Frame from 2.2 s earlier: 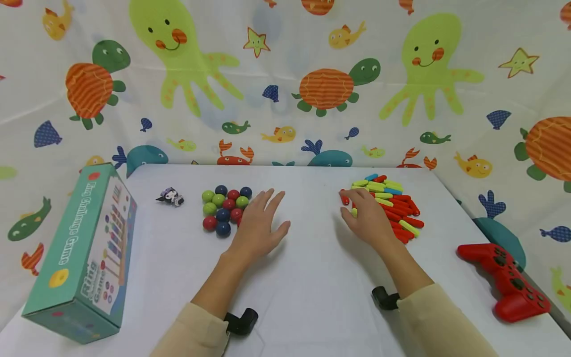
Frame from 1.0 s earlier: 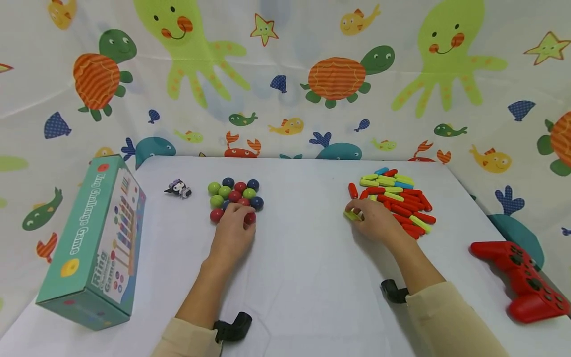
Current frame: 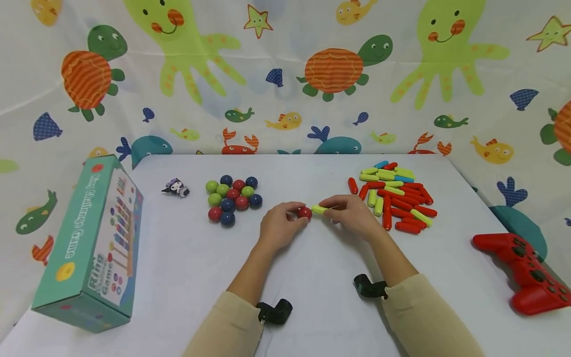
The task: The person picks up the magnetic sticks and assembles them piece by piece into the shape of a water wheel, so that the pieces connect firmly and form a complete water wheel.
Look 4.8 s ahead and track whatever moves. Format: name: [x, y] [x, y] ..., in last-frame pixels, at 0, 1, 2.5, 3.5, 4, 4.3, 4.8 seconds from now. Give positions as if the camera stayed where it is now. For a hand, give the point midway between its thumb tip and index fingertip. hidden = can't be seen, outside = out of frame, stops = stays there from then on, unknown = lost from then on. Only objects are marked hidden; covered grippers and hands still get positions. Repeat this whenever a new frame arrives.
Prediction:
yellow-green magnetic stick: [319, 210] [307, 200] [305, 201] [301, 201] [294, 195] [293, 195] hidden
red magnetic stick: [363, 191] [363, 191] [320, 212] [317, 207] [311, 199] [310, 200] [303, 200]
red magnetic stick: [352, 185] [352, 185] hidden [352, 191] [325, 203] [315, 209] [318, 205]
right hand: [317, 209] [309, 198] [321, 204] [347, 197] [322, 204] [313, 212] [314, 206]

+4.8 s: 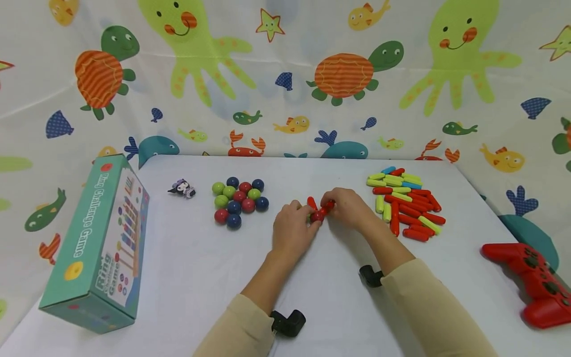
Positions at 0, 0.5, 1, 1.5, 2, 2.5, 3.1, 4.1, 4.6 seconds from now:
red magnetic ball: [316, 216] [319, 218] [317, 217] [316, 216] [323, 222] [326, 221] stops
yellow-green magnetic stick: [379, 204] [373, 203] [366, 201] [330, 215] [327, 211] [323, 209] [317, 206] stops
left hand: [313, 218] [317, 218] [315, 217] [314, 216] [319, 219] [323, 220] stops
right hand: [321, 210] [345, 196] [364, 203] [327, 216] [325, 207] [357, 194] [383, 203] [372, 189] [358, 189]

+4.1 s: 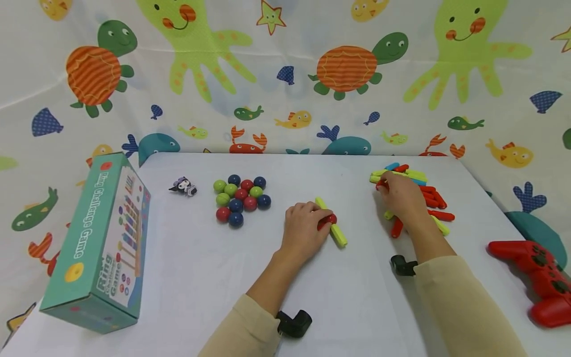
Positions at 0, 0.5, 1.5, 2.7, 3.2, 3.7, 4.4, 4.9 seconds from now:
yellow-green magnetic stick: [321, 204] [321, 204] [321, 204] [320, 204] [317, 204] [315, 204] [312, 209] [310, 212]
red magnetic stick: [382, 184] [373, 183] [335, 204] [336, 204] [333, 204] [331, 204] [324, 203] [321, 203]
yellow-green magnetic stick: [389, 214] [389, 214] hidden [389, 213] [368, 201] [342, 218] [340, 213] [337, 214]
left hand: [327, 219] [328, 219] [327, 219] [326, 219] [326, 218] [325, 218] [324, 215] [266, 202]
right hand: [375, 186] [361, 186] [330, 199] [379, 209] [359, 205] [335, 219] [334, 213] [318, 220]

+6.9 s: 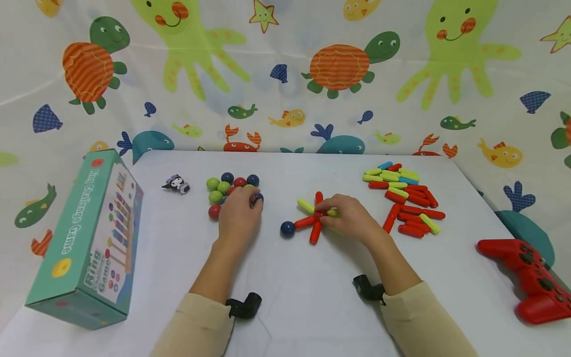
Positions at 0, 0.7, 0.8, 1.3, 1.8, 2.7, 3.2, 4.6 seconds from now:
yellow-green magnetic stick: [331, 229] hidden hidden hidden hidden [326, 199] hidden hidden
red magnetic stick: [316, 233] [324, 234] [323, 234] [325, 232] [327, 232] [333, 231] [335, 232] hidden
red magnetic stick: [305, 222] [309, 229] [309, 229] [311, 230] [312, 229] [318, 231] [319, 233] [335, 233]
yellow-green magnetic stick: [306, 206] [302, 213] [302, 214] [302, 215] [302, 214] [304, 221] [303, 222] [315, 231]
red magnetic stick: [319, 199] [310, 202] [309, 203] [307, 204] [308, 204] [304, 208] [304, 209] [303, 221]
yellow-green magnetic stick: [332, 212] [328, 211] [327, 211] hidden hidden hidden hidden [308, 204]
dark blue magnetic ball: [287, 229] [299, 243] [299, 243] [301, 244] [303, 244] [317, 250] [319, 251] [348, 242]
dark blue magnetic ball: [257, 199] [274, 209] [279, 210] [284, 214] [285, 214] [286, 226] [287, 228] [310, 247]
green magnetic ball: [212, 184] [212, 184] [212, 184] [212, 184] [207, 181] [273, 198] [285, 204] [287, 226]
green magnetic ball: [249, 190] [249, 190] [249, 190] [249, 190] [249, 190] [249, 190] [249, 190] [264, 192]
left hand: [258, 198] [273, 211] [278, 213] [255, 192] [199, 177] [266, 197] [280, 204] [258, 191]

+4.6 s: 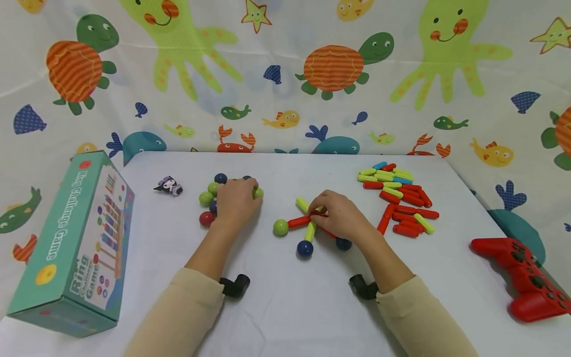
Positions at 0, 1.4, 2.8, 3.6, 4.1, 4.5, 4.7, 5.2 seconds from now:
yellow-green magnetic stick: hidden hidden [309, 207] [295, 221] [299, 222] [299, 220] [299, 221] [301, 228]
yellow-green magnetic stick: [310, 232] [323, 236] [326, 238] hidden hidden hidden hidden hidden
red magnetic stick: [298, 222] [306, 231] [309, 234] [332, 239] [330, 236] [329, 236] [329, 236] [334, 235]
yellow-green magnetic stick: [303, 205] [298, 211] [300, 216] [305, 236] [306, 233] [305, 233] [305, 233] [313, 238]
dark blue magnetic ball: [344, 243] hidden hidden [339, 200] hidden hidden hidden [326, 196]
dark blue magnetic ball: [305, 249] [330, 251] [335, 253] hidden hidden hidden hidden hidden
green magnetic ball: [281, 228] [296, 244] [299, 251] [343, 251] [342, 251] [342, 251] [343, 251] [351, 244]
green magnetic ball: [258, 193] [284, 207] [283, 212] [292, 247] [293, 248] [292, 247] [292, 247] [307, 257]
red magnetic ball: [234, 203] [234, 203] [242, 208] [280, 219] [279, 219] [280, 219] [280, 220] [281, 233]
left hand: [252, 192] [279, 205] [241, 206] [277, 217] [261, 202] [199, 200] [201, 213] [204, 218]
right hand: [305, 217] [297, 214] [308, 222] [293, 225] [309, 221] stops

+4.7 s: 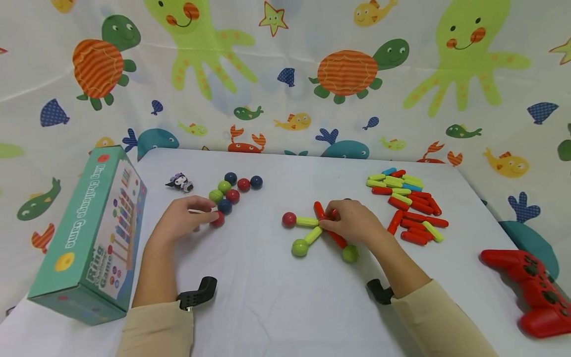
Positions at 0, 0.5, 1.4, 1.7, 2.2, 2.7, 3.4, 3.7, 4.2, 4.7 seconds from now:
yellow-green magnetic stick: [307, 222] [309, 229] [317, 239] [319, 239] [318, 238] [313, 234] hidden hidden hidden hidden
red magnetic stick: [319, 211] [314, 214] [306, 220] [306, 221] [309, 223] [308, 220] hidden hidden hidden hidden
red magnetic stick: [337, 239] [342, 238] hidden hidden hidden [340, 227] [343, 226] [341, 227] stops
yellow-green magnetic stick: [313, 235] [321, 240] [335, 244] [336, 244] [335, 243] [329, 240] stops
dark blue magnetic ball: hidden [335, 199] [316, 197] [317, 198] [318, 197] [321, 196] [322, 194] [320, 196] [316, 195] [313, 195]
green magnetic ball: [351, 254] [359, 247] hidden hidden hidden hidden [362, 230] [361, 231] [358, 230] [357, 236]
green magnetic ball: [300, 248] [314, 259] [340, 261] [342, 261] [342, 261] [333, 259] stops
red magnetic ball: [289, 220] [290, 233] [306, 253] [308, 255] [306, 253] [299, 246] [301, 250] stops
red magnetic ball: [218, 219] [217, 219] [291, 215] [293, 218] [292, 219] [290, 214] hidden hidden hidden hidden
red magnetic stick: [394, 222] [394, 222] [394, 222] [394, 222] [394, 222] [394, 222] [391, 230] [383, 214] [360, 210] [350, 218]
left hand: [211, 210] [214, 216] [285, 214] [289, 216] [290, 219] [290, 214] [324, 225] [323, 225] stops
right hand: [319, 223] [318, 225] [305, 226] [308, 223] [319, 227] [326, 217] [385, 232] [380, 221] [354, 216] [346, 222]

